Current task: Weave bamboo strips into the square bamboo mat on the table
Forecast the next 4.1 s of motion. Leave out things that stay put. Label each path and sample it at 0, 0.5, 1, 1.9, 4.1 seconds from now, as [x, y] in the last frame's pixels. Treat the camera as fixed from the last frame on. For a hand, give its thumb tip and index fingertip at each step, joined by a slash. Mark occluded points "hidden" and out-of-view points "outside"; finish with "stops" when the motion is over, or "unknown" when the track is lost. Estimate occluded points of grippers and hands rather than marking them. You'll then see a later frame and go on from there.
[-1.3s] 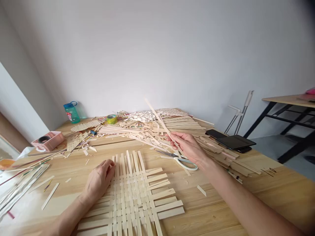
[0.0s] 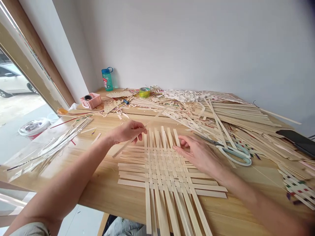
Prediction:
square woven bamboo mat: [165, 170] [165, 165] [164, 160] [169, 183] hidden
long thin bamboo strip: [134, 138] [140, 131] [146, 125] [163, 141] [113, 117]
left hand: [147, 132]/[146, 136] [147, 134]/[141, 140] [145, 141]/[135, 141] [149, 154]/[136, 151] [129, 121]/[117, 126]
right hand: [174, 146]/[176, 141] [176, 139]/[174, 127] [178, 129]/[179, 118] [180, 143]/[172, 143] unknown

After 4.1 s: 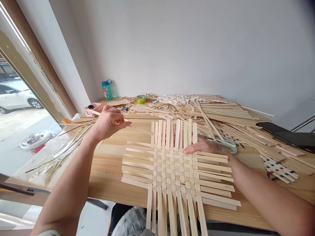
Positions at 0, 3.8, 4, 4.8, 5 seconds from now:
square woven bamboo mat: hidden [175, 173] [176, 173] [179, 178] [178, 178]
long thin bamboo strip: [118, 120] [140, 141] [140, 142] [141, 145] [143, 146]
left hand: [131, 123]/[122, 128] [144, 142]/[140, 145] [142, 143]/[140, 145] [142, 147]/[143, 147] [145, 147]/[145, 147]

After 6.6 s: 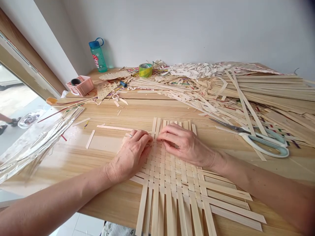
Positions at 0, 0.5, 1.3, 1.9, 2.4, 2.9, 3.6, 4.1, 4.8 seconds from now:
square woven bamboo mat: [173, 168] [173, 168] [173, 168] [173, 168] [173, 168] [181, 189] [175, 187] [173, 192] [173, 194]
long thin bamboo strip: [130, 130] [130, 130] [130, 130] [130, 130] [134, 133] [137, 133] [134, 133] [129, 136] [131, 139]
left hand: [149, 145]/[154, 144] [148, 144]/[154, 144] [149, 144]/[154, 143] [145, 139]/[149, 137] [141, 134]/[141, 134] [140, 138]/[141, 133] [133, 135]/[134, 133] [129, 137]/[131, 136] [131, 140]/[133, 139]
right hand: [165, 139]/[157, 143] [165, 141]/[156, 147] [164, 139]/[159, 143] [181, 125]/[176, 128] [190, 149]/[196, 140] [206, 148]/[200, 144] [185, 147]/[175, 138] [184, 149]/[173, 141] [186, 151]/[173, 140]

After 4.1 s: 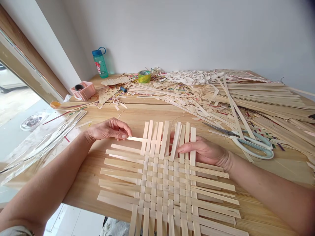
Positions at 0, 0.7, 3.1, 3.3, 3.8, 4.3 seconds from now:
square woven bamboo mat: [166, 187] [166, 189] [166, 183] [166, 182] stops
long thin bamboo strip: [129, 138] [131, 141] [132, 139] [132, 139] [135, 141] [134, 140]
left hand: [128, 139]/[130, 138] [131, 142]/[132, 141] [129, 137]/[131, 141] [130, 137]/[132, 141] [134, 139]/[136, 143] [135, 141]/[135, 143]

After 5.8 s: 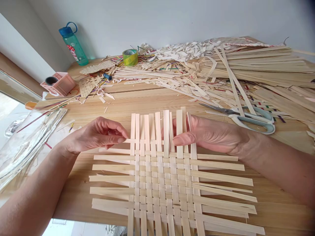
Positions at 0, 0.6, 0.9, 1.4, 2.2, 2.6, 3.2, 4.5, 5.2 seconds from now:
square woven bamboo mat: [164, 184] [162, 188] [159, 189] [157, 185] [156, 182] [156, 183] [157, 181] [155, 179] [155, 176]
long thin bamboo strip: [125, 140] [123, 141] [121, 142] [122, 141] [118, 140] [121, 142] [124, 141] stops
left hand: [124, 139]/[127, 140] [121, 140]/[124, 141] [121, 141]/[123, 142] [120, 141]/[123, 141] [118, 142]/[119, 140] [121, 142]/[123, 142] [122, 142]/[120, 145] [125, 141]/[121, 142] [124, 140]/[122, 139]
right hand: [171, 143]/[166, 140] [175, 146]/[159, 140] [165, 147]/[154, 142] [156, 145]/[155, 140] [157, 140]/[152, 136] [157, 140]/[150, 135] [160, 138]/[159, 139] [160, 136]/[155, 136] [164, 138]/[158, 139]

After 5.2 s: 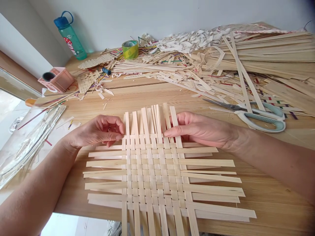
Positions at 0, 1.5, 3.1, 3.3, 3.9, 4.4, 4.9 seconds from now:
square woven bamboo mat: [154, 176] [150, 175] [149, 172] stops
left hand: [123, 138]/[121, 137] [120, 137]/[118, 139] stops
right hand: [164, 137]/[157, 137] [165, 138]/[163, 135] [160, 133]/[162, 133] [159, 129]/[161, 133] [159, 127]/[166, 135] [164, 129]/[166, 132] [166, 128]/[165, 129]

